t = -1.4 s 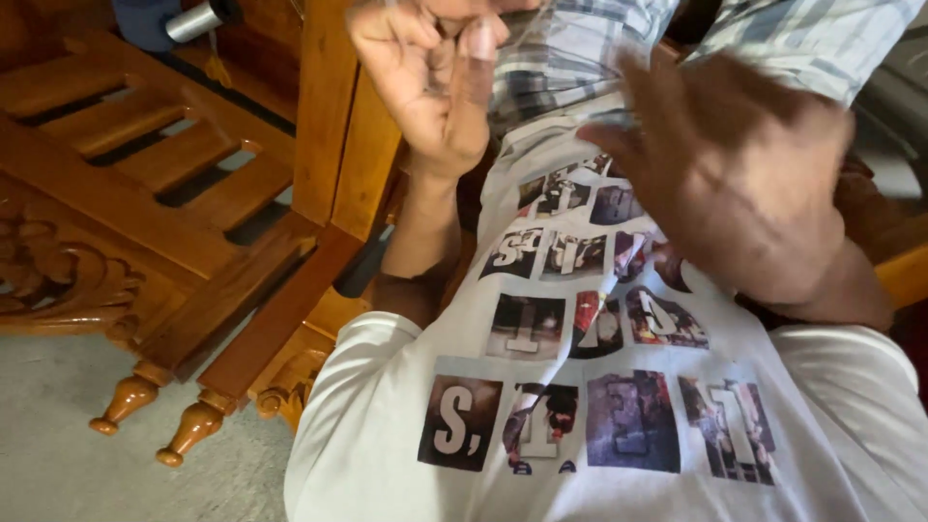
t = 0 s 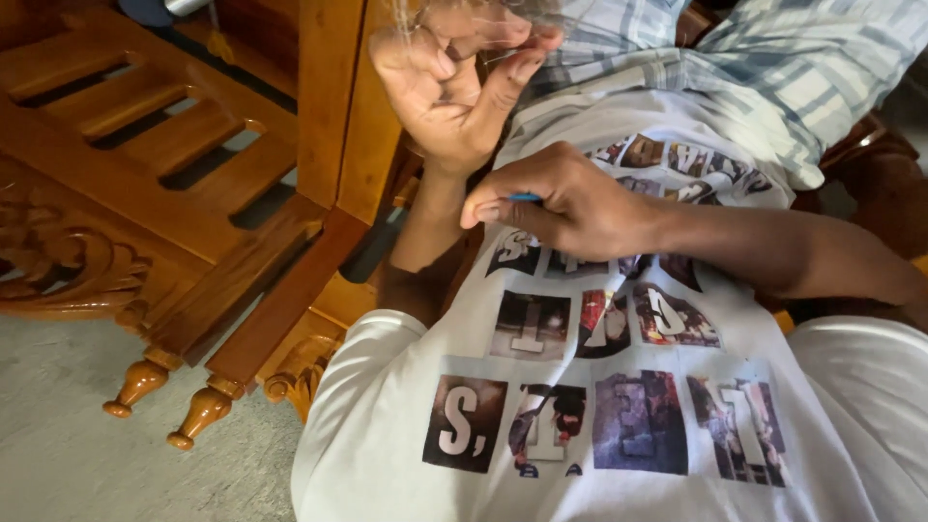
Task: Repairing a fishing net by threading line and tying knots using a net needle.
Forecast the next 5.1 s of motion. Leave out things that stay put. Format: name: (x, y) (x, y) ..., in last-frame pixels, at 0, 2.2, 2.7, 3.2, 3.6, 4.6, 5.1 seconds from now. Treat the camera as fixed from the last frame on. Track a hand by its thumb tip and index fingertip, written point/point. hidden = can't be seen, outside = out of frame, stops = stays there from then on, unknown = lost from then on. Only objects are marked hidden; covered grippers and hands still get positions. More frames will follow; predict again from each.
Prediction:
blue net needle: (525, 197) hidden hidden (517, 90) (604, 145) (482, 306) (427, 331)
clear fishing net with white cord: (464, 26) (503, 30) (501, 64) (488, 30) (483, 25) (471, 14) (487, 19)
left hand: (529, 56)/(446, 53) (443, 3)/(446, 32) (460, 17)/(478, 13) (474, 23)/(503, 25) (454, 12)/(492, 8) (546, 34)/(498, 26) (556, 56)/(492, 44)

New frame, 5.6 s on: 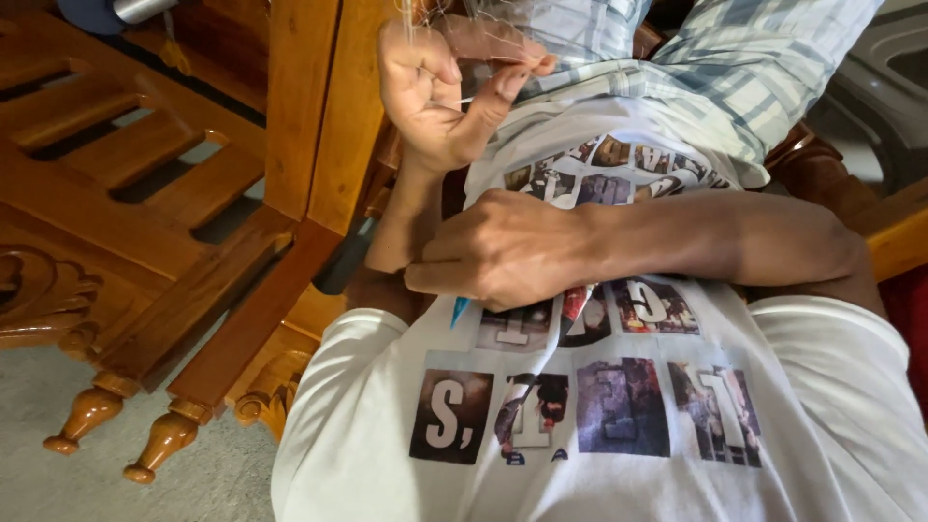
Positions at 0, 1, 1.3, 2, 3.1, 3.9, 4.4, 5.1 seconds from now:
blue net needle: (460, 307) outside outside outside outside outside outside (675, 215)
clear fishing net with white cord: (471, 29) (460, 30) (492, 20) (515, 20) (536, 19) (535, 2) outside outside
left hand: (518, 75)/(468, 43) (377, 10)/outside (367, 15)/(365, 8) (581, 87)/outside (580, 39)/(580, 9) (544, 7)/outside (569, 64)/(573, 43) (593, 17)/(624, 14)
right hand: (455, 259)/(415, 283) outside outside outside (641, 4)/(641, 13) outside outside (587, 211)/(586, 194)

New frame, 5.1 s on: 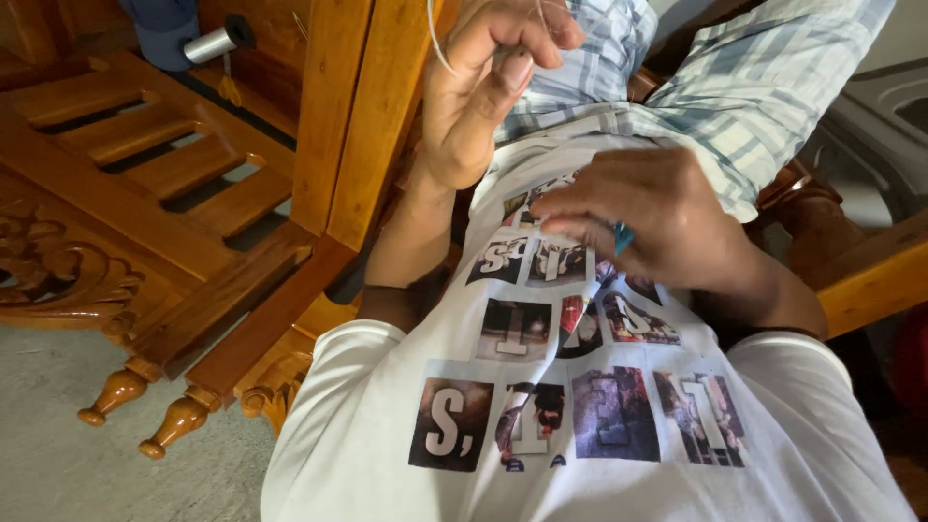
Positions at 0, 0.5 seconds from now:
clear fishing net with white cord: (486, 32) (458, 30)
left hand: (521, 63)/(554, 61) (517, 46)/(562, 33)

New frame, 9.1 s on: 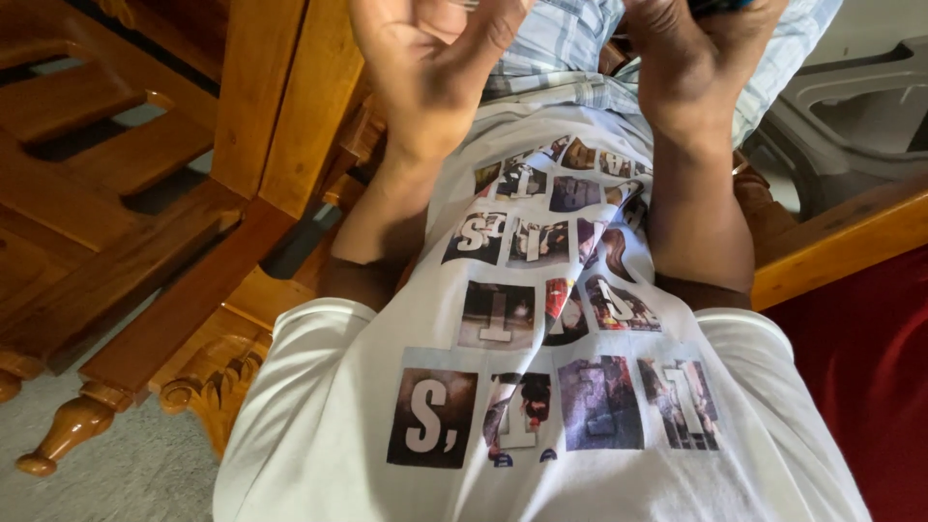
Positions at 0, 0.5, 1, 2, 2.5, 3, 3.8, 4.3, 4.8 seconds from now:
blue net needle: hidden hidden (760, 64) hidden hidden hidden (546, 304) (525, 186) (491, 4)
clear fishing net with white cord: hidden hidden (468, 58) (430, 57) (405, 67) (422, 51) (407, 5) (380, 11) (406, 13)

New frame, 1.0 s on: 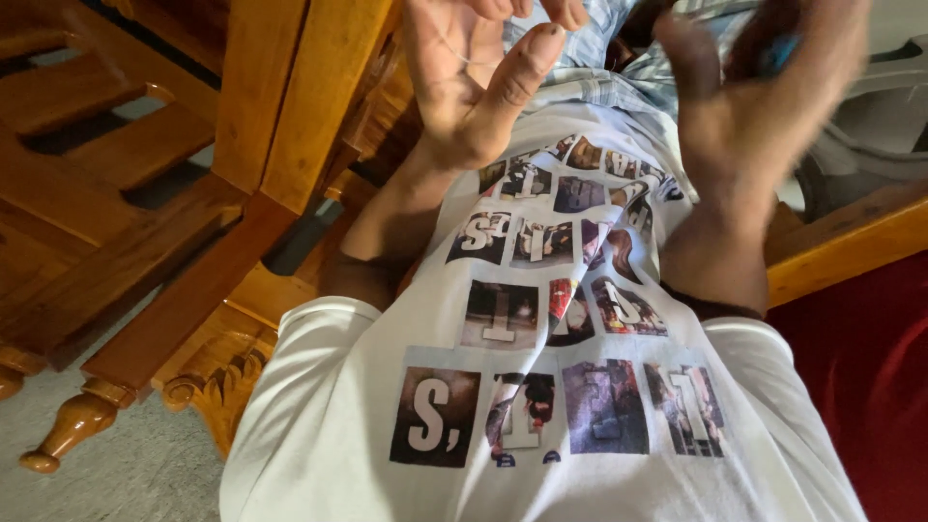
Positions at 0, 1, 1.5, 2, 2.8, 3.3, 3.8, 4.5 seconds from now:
blue net needle: (776, 55) hidden hidden hidden (551, 302) (530, 183) outside outside
clear fishing net with white cord: (471, 51) (432, 50) (406, 60) (424, 44) outside (380, 2) (408, 4) (424, 9)
left hand: (543, 37)/(502, 11) (495, 72)/(490, 55) (474, 77)/(455, 55) (501, 78)/(470, 71) (494, 25)/outside (485, 35)/(465, 11) (516, 55)/(501, 41) (536, 68)/(499, 46)
right hand: (653, 64)/outside (884, 23)/outside unknown

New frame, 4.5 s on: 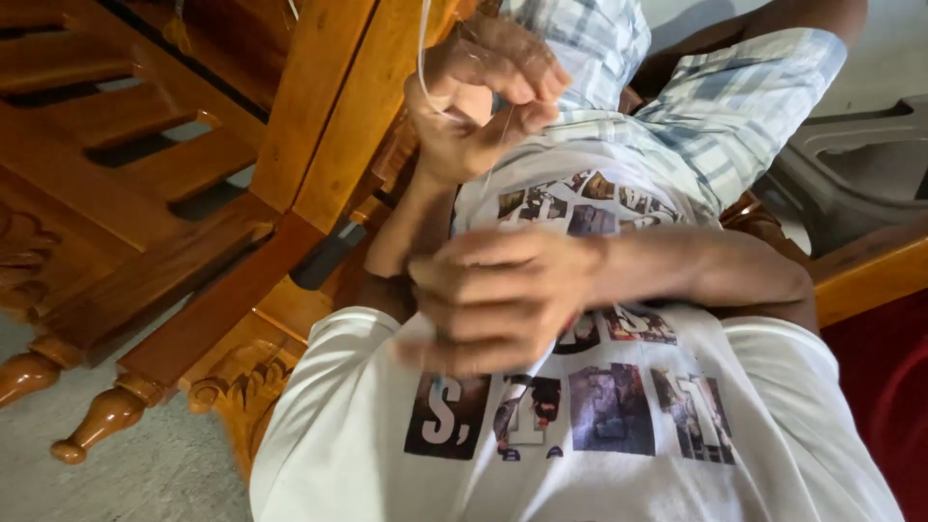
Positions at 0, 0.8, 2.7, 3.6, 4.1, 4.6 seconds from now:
blue net needle: (528, 52) (534, 48) (601, 229) (565, 225) (567, 252) (579, 266)
clear fishing net with white cord: (464, 65) (451, 73) (469, 78) (458, 77) (462, 78) (443, 118)
left hand: (555, 116)/(524, 97) (495, 157)/(472, 69) (533, 99)/(489, 75) (519, 73)/(487, 39) (505, 113)/(475, 110) (505, 151)/(475, 148)
right hand: (427, 315)/(421, 327) (532, 42)/(545, 62) (576, 146)/(582, 120) (524, 162)/(523, 132) (524, 171)/(506, 167) (528, 197)/(512, 195)

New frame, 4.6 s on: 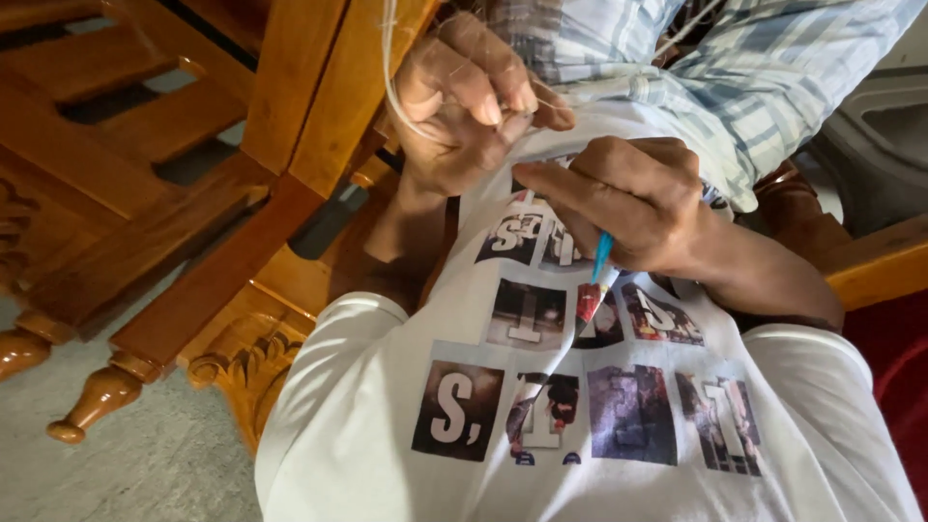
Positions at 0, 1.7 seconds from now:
clear fishing net with white cord: (450, 73) outside
left hand: (524, 115)/(489, 112) outside
right hand: (547, 168)/(529, 166) outside

